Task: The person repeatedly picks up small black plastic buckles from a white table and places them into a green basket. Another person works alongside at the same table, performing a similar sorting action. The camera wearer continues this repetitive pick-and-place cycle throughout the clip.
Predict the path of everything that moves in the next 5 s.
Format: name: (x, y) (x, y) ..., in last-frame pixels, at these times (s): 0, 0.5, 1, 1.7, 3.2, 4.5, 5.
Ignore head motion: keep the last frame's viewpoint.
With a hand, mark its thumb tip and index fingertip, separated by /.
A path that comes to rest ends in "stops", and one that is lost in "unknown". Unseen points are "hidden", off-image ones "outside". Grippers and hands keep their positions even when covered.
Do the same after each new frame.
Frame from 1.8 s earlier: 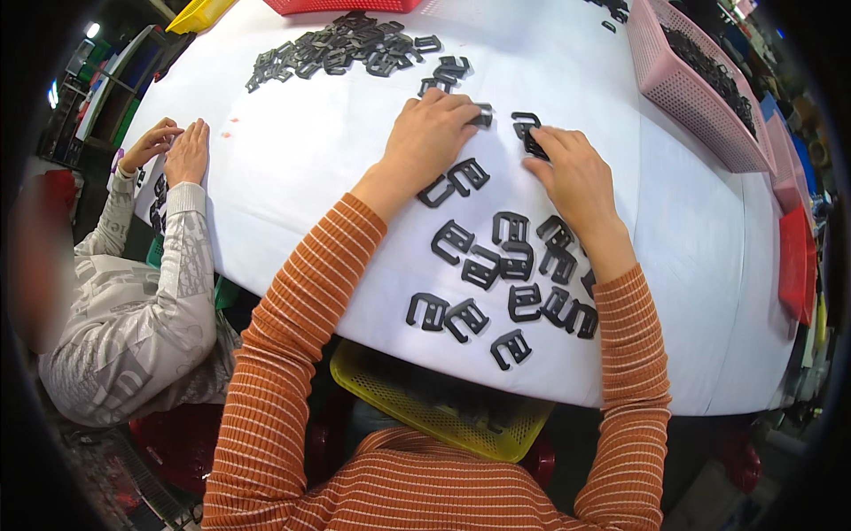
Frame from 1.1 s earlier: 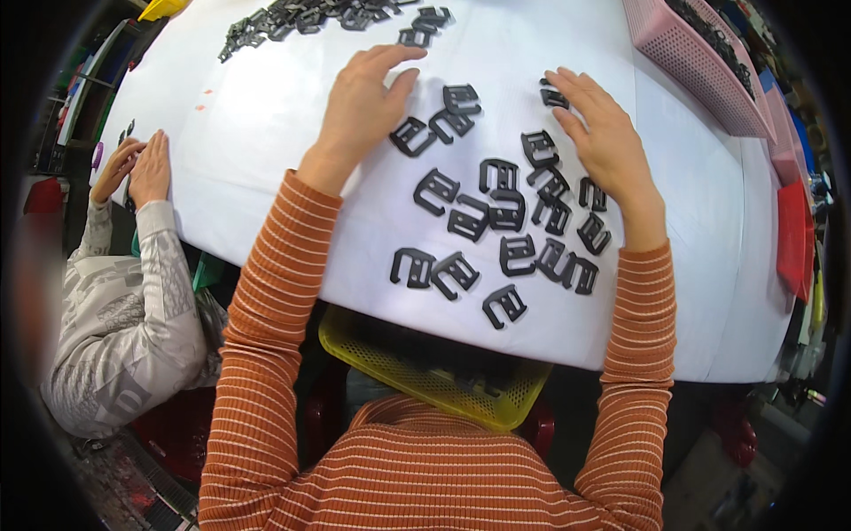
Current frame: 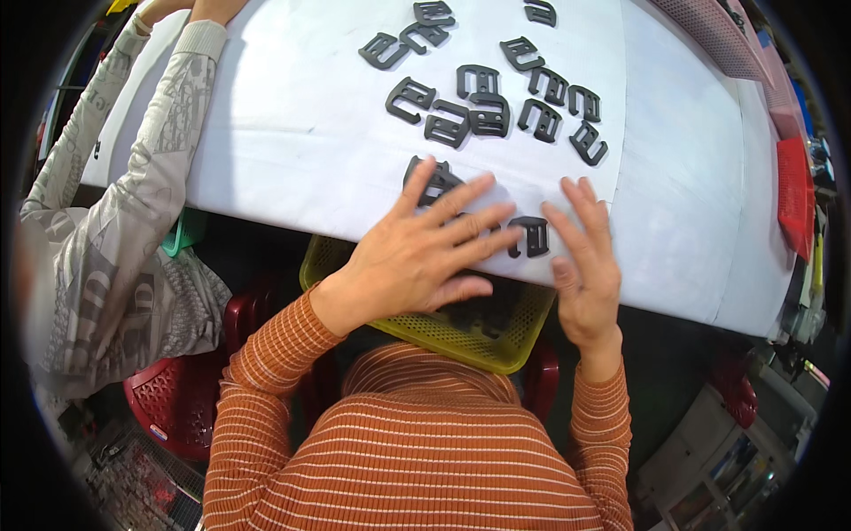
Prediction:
black plastic buckle: (423, 179) (438, 193) (438, 193) (432, 197) hidden hidden hidden
black plastic buckle: (588, 143) (538, 182) (537, 176) (511, 194) hidden hidden hidden
black plastic buckle: hidden hidden hidden hidden hidden (474, 107) (494, 209)
left hand: (485, 294)/(519, 233) (452, 184)/(461, 126) (437, 158)/(452, 92) (452, 115)/(446, 66) outside (498, 31)/(514, 19) (511, 179)/(515, 157)
right hand: (538, 258)/(544, 204) (533, 176)/(547, 114) (550, 122)/(553, 84) (459, 117)/(459, 67) (452, 59)/(463, 29) (595, 132)/(592, 121) (583, 112)/(588, 99)

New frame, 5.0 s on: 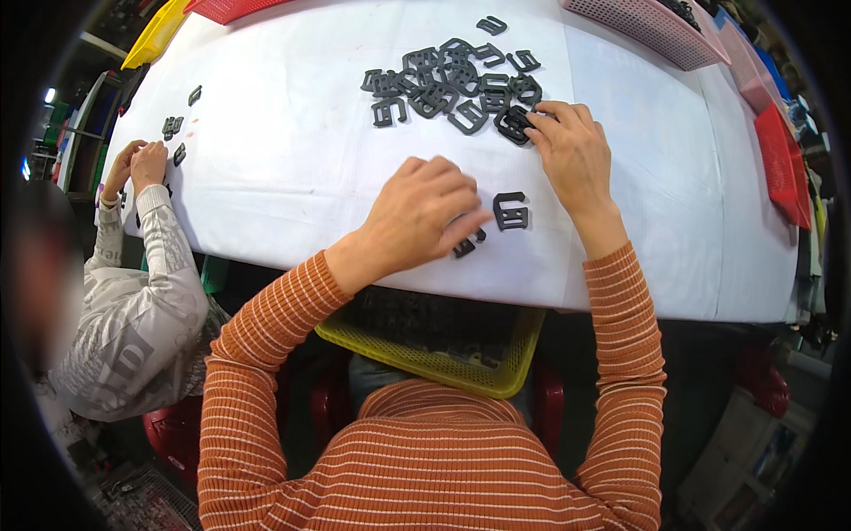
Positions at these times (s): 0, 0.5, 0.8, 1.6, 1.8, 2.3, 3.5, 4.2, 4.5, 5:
black plastic buckle: (467, 117) (469, 142) (428, 189) (428, 175) (428, 175) (428, 175) (428, 175) hidden hidden hidden
black plastic buckle: (515, 125) (500, 160) (471, 198) (471, 198) (471, 198) (471, 198) (471, 198) (471, 198) hidden hidden
black plastic buckle: hidden hidden hidden (555, 203) (555, 203) (555, 203) (555, 203) (539, 221) hidden hidden
black plastic buckle: hidden hidden hidden (551, 131) (555, 169) (557, 156) (554, 163) hidden hidden hidden
black plastic buckle: hidden (547, 121) (547, 121) (547, 121) (547, 121) (547, 121) (547, 121) (515, 142) hidden hidden
left hand: (474, 210)/(474, 188) (453, 164)/(468, 139) (414, 176)/(425, 160) (398, 129)/(422, 112) (382, 147)/(406, 128) (376, 167)/(394, 151) (396, 202)/(403, 174) (483, 267)/(476, 140) (470, 337)/(481, 226) (454, 110)/(459, 80)
right hand: (534, 130)/(536, 116) (510, 173)/(506, 151) (500, 173)/(494, 155) (562, 155)/(557, 141) (570, 157)/(566, 147) (559, 172)/(560, 151) (518, 232)/(515, 207) (505, 171)/(519, 117) (471, 282)/(478, 219) (517, 225)/(509, 198)

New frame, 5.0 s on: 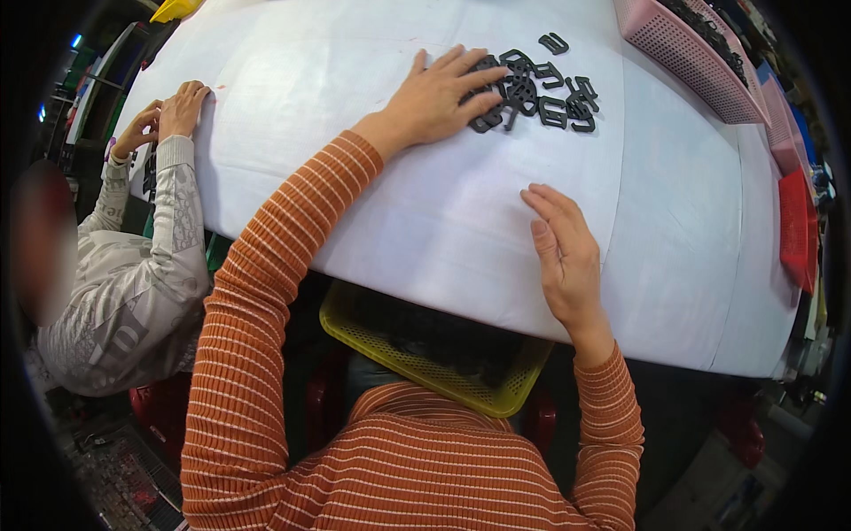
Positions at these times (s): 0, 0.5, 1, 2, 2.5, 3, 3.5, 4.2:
black plastic buckle: hidden (462, 199) (443, 237) stops
black plastic buckle: hidden (536, 210) (556, 241) (556, 241) (556, 241) (556, 241) (556, 241) hidden
black plastic buckle: hidden (485, 165) (483, 154) (451, 190) (449, 194) stops
black plastic buckle: hidden (553, 169) (543, 151) (572, 171) (571, 180) (573, 184) (566, 186) (566, 186)
left hand: (489, 100)/(499, 71) (455, 192)/(469, 162) (474, 181)/(486, 151) (423, 189)/(438, 168) (418, 188)/(431, 168) (429, 227)/(442, 200) (409, 207)/(421, 181) (413, 223)/(435, 196)
right hand: (534, 223)/(530, 195) (547, 229)/(554, 194) (545, 199)/(547, 169) (528, 212)/(519, 190) (568, 199)/(569, 175) (573, 160)/(570, 144) outside (463, 254)/(459, 211)

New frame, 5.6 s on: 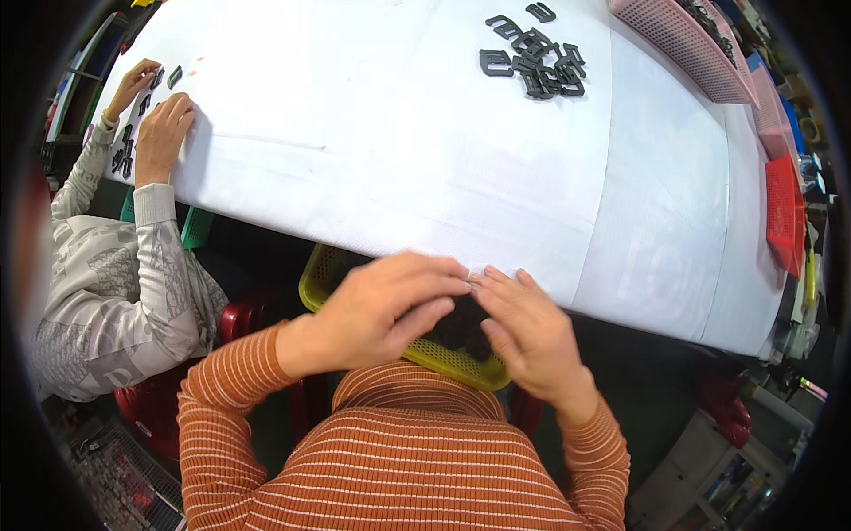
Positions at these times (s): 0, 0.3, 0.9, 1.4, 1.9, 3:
black plastic buckle: hidden hidden (463, 182) (465, 200) stops
black plastic buckle: hidden hidden (505, 121) (506, 185) stops
black plastic buckle: hidden hidden (524, 46) (540, 57) (469, 108) (474, 135)
black plastic buckle: (504, 27) (504, 27) (504, 27) (530, 34) (462, 77) (470, 80)
black plastic buckle: (540, 12) (540, 12) (540, 12) (540, 12) (569, 86) (577, 98)
black plastic buckle: hidden hidden (560, 141) (592, 162) stops
left hand: (439, 299)/(462, 269) (513, 70)/(523, 46) (491, 141)/(507, 116) (532, 48)/(545, 30) (464, 106)/(465, 88) (432, 75)/(442, 73)
right hand: (492, 309)/(490, 270) (580, 80)/(586, 58) (567, 161)/(571, 142) (587, 107)/(585, 98) (588, 112)/(583, 85) (640, 207)/(647, 186)

